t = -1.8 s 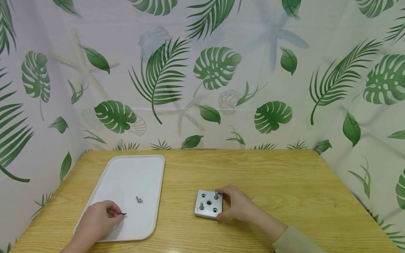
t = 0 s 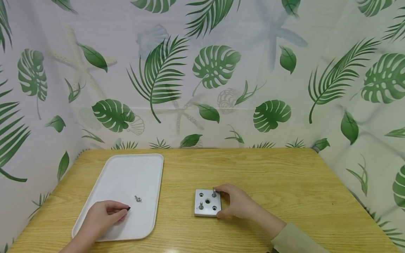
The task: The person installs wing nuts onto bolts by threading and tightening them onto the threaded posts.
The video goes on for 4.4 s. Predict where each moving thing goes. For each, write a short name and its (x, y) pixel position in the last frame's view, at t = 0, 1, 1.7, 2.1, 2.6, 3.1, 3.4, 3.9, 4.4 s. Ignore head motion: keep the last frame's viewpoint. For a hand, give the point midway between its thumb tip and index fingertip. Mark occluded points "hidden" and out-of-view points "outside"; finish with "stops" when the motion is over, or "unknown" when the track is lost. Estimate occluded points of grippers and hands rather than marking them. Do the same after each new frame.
black wing nut: (128, 209) (134, 209) (143, 207) (154, 208) (167, 207) (176, 198) (183, 195) (192, 192) (198, 195)
left hand: (141, 203) (146, 203) (156, 201) (165, 202) (176, 200) (185, 194) (191, 190) (199, 187) (205, 191)

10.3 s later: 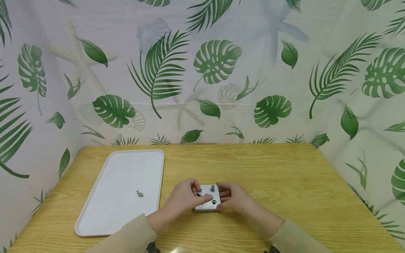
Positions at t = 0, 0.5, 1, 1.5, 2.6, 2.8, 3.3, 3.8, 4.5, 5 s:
black wing nut: (199, 195) (201, 196) (201, 196) (202, 197) (202, 197) (202, 197) (206, 198) (207, 197) (207, 199) (207, 193)

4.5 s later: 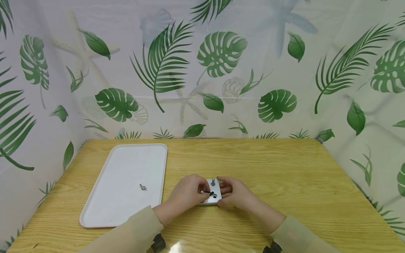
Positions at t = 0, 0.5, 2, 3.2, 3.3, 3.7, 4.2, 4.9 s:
black wing nut: (209, 193) (210, 188) (203, 190) stops

